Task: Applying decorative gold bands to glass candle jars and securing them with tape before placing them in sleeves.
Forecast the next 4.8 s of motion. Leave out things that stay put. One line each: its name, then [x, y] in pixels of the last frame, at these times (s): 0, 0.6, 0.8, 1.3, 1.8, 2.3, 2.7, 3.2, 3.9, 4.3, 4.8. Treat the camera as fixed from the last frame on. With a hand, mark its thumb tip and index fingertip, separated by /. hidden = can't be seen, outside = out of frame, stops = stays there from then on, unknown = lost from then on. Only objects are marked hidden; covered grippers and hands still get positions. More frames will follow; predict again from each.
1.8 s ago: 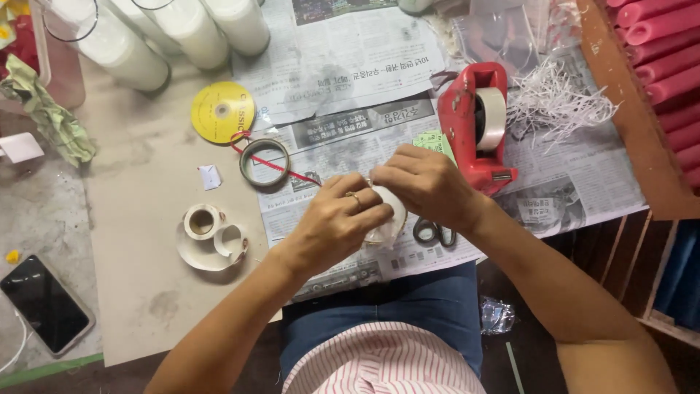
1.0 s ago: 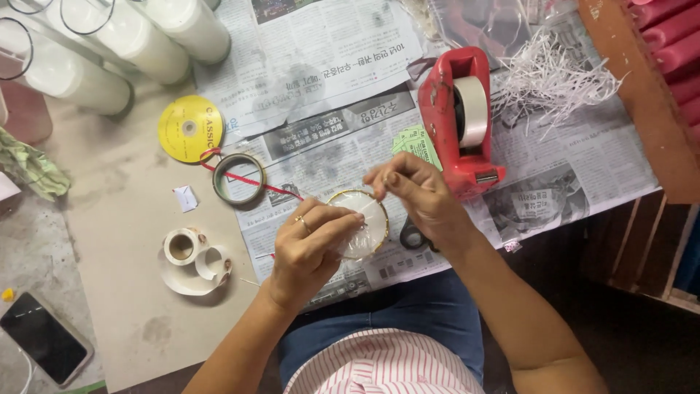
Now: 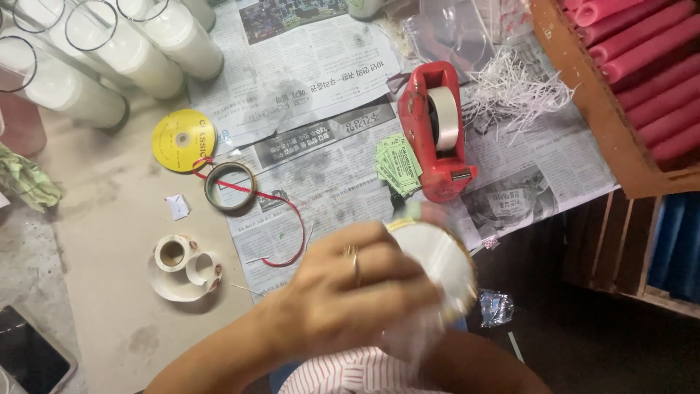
plastic-wrapped candle jar with gold band: [424, 274] [346, 286] [333, 238] [340, 212] [347, 214] [352, 217] [360, 219] [348, 216] stops
short white string: [361, 237] [351, 244] [339, 209] [351, 197] [362, 227] hidden hidden hidden hidden [319, 200] [326, 198]
left hand: [424, 331]/[438, 291] [348, 313]/[359, 300] [328, 231]/[339, 239] [328, 208]/[340, 204] [337, 206]/[344, 203] [339, 205]/[337, 202] [351, 198]/[343, 199] [337, 198]/[322, 207] [303, 234]/[286, 220] [314, 213]/[325, 215] [319, 204]/[321, 202]
right hand: [354, 280]/[351, 287] [368, 233]/[366, 242] [353, 200]/[355, 205] [364, 177]/[365, 187] [375, 220]/[369, 230] [349, 239]/[346, 250] [347, 256]/[344, 264] [340, 264]/[334, 267] [284, 220]/[287, 216] [321, 187]/[322, 190] [330, 188]/[328, 195]

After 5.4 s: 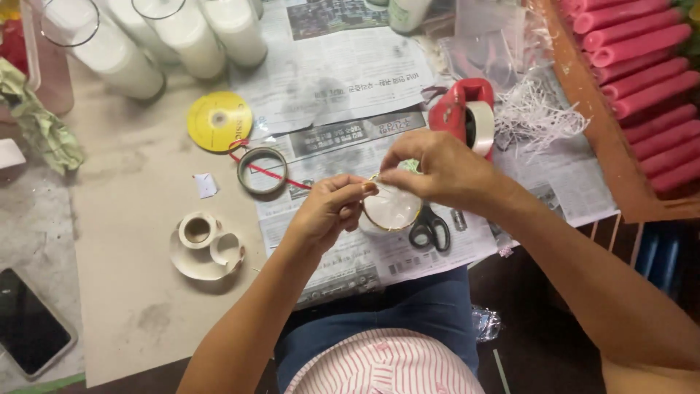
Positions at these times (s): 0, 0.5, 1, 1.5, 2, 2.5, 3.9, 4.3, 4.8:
black-handled scissors: [427, 222] [427, 222] [427, 222] [427, 222] [427, 222] [427, 222] [441, 257] [440, 312] [394, 272]
short white string: [375, 182] [375, 183] [386, 186] [399, 189] [391, 185] [390, 188] [366, 213] [383, 195] [360, 209]
left hand: [371, 187]/[373, 189] [370, 183]/[372, 186] [366, 203]/[367, 212] [368, 212]/[365, 216] [373, 190]/[377, 196] [366, 199]/[369, 205] [359, 216]/[356, 219] [372, 186]/[374, 189] [362, 215]/[356, 220]
right hand: [388, 179]/[384, 174] [383, 179]/[388, 182] [397, 159]/[398, 162] [437, 168]/[427, 165] [406, 165]/[397, 163] [403, 164]/[393, 164] [450, 276]/[440, 250] [473, 366]/[428, 316] [419, 306]/[384, 277]

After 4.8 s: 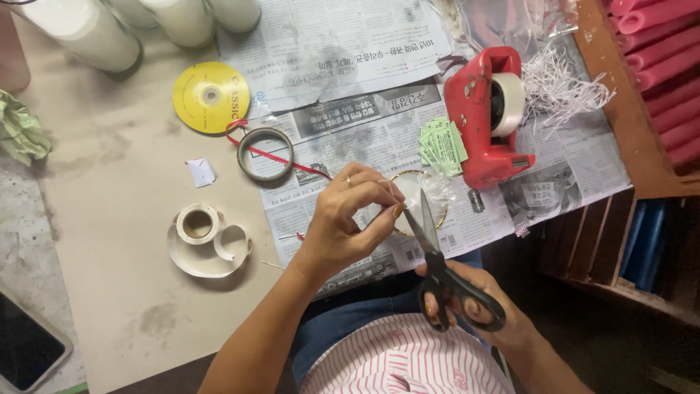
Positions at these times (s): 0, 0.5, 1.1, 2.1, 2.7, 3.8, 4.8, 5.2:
black-handled scissors: [437, 268] [441, 255] [441, 219] [448, 217] stops
thin red ribbon: [308, 170] [308, 170] [308, 170] [310, 205] [317, 251] [307, 186] [321, 140] [340, 142]
thin roll of gold tape: [266, 155] [266, 155] [266, 155] [266, 155] [297, 136] stops
short white string: [398, 201] [394, 216] [421, 280] hidden hidden hidden hidden hidden
left hand: [401, 207]/[395, 213] [404, 234]/[398, 240] [395, 307]/[409, 274] [285, 216]/[280, 195] [289, 164]/[301, 157] [410, 206]/[418, 191] [415, 156]/[414, 154] [406, 184]/[403, 188]
right hand: [467, 304]/[416, 270] [466, 298]/[427, 260] [446, 223]/[446, 205] [338, 262]/[332, 266] [352, 307]/[345, 307] [448, 198]/[449, 200] [413, 192]/[410, 198] [413, 188]/[409, 192]

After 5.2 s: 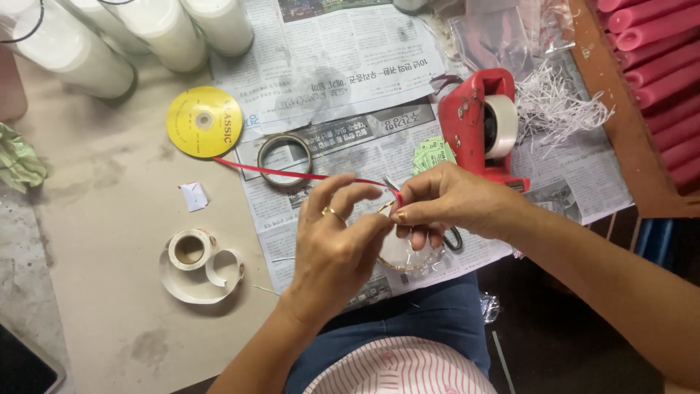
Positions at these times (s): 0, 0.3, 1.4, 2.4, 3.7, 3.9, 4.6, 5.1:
black-handled scissors: [451, 236] [451, 236] [451, 236] [430, 243] [399, 271] [405, 272] [463, 250] [455, 249]
thin red ribbon: [323, 177] [325, 184] [325, 178] [291, 217] [273, 212] [268, 206] [282, 197] [282, 197]
left hand: [389, 220]/[385, 226] [391, 234]/[385, 230] [390, 227]/[389, 236] [406, 277]/[429, 196] [364, 225]/[361, 229] [349, 218]/[349, 218] [408, 216]/[410, 212] [421, 209]/[426, 219]
right hand: [399, 221]/[395, 224] [405, 225]/[392, 221] [386, 187]/[382, 183] [434, 245]/[434, 228] [408, 289]/[388, 270] [414, 307]/[396, 276] [478, 288]/[459, 223] [468, 271]/[446, 220]

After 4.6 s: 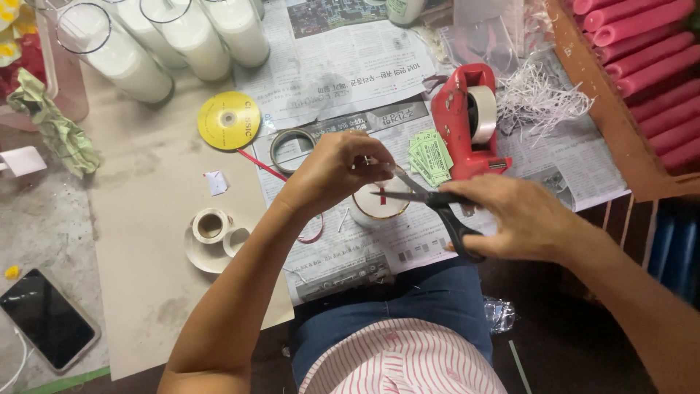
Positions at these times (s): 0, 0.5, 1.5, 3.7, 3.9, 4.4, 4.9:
plastic-wrapped candle jar with gold band: [381, 199] [381, 199] [369, 131] hidden hidden hidden hidden
plain glass jar with white candle: hidden hidden hidden [334, 7] [365, 103] [384, 189] [384, 189]
black-handled scissors: [437, 201] [428, 196] [409, 211] [405, 214] [426, 203] [460, 215] [434, 211]
left hand: [391, 176]/[392, 172] [401, 169]/[405, 176] [394, 159]/[342, 94] [364, 38]/[312, 8] [392, 134]/[347, 87] [382, 213]/[339, 148] [405, 179]/[396, 177]
right hand: [459, 246]/[441, 189] [448, 228]/[427, 184] [416, 237]/[410, 207] [422, 248]/[418, 214] [436, 224]/[434, 196] [473, 260]/[470, 206] [459, 238]/[451, 199]

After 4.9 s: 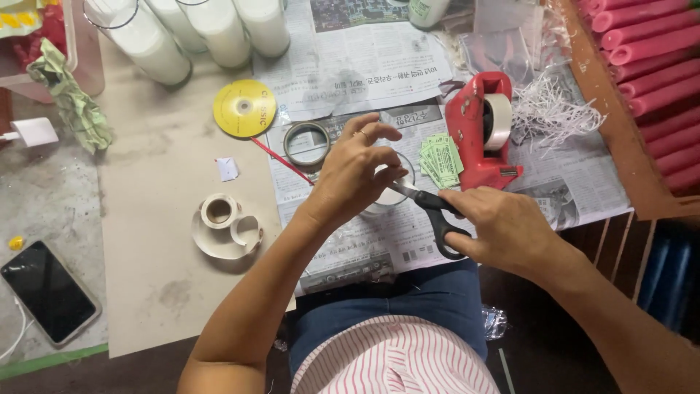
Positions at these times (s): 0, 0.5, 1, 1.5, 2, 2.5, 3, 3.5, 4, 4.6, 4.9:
plain glass jar with white candle: [385, 186] [385, 186] [385, 186] [385, 186] [385, 186] [388, 198] [392, 199] [393, 199] [389, 198] [380, 183] [382, 184]
black-handled scissors: [429, 204] [435, 205] [439, 222] [429, 222] stops
small razor blade: [466, 201] [466, 201] [466, 201] [473, 209] [470, 212] [441, 191] [451, 198] [462, 204] [472, 210] [456, 209] hidden
left hand: [403, 172]/[395, 170] [399, 162]/[389, 167] [405, 301]/[407, 294] [389, 296]/[394, 275] [385, 233]/[344, 178] [398, 228]/[399, 169] [399, 228]/[405, 171] [399, 225]/[410, 171] [403, 224]/[397, 170] [384, 224]/[360, 158] [345, 214]/[337, 168]
right hand: [451, 234]/[446, 196] [459, 234]/[447, 200] [447, 250]/[448, 232] [469, 218]/[479, 217] [471, 222]/[479, 210] [453, 196]/[449, 193] [435, 184]/[437, 195] [440, 189]/[441, 202] [477, 216]/[481, 214] [460, 217]/[464, 205] [455, 194]/[458, 186]

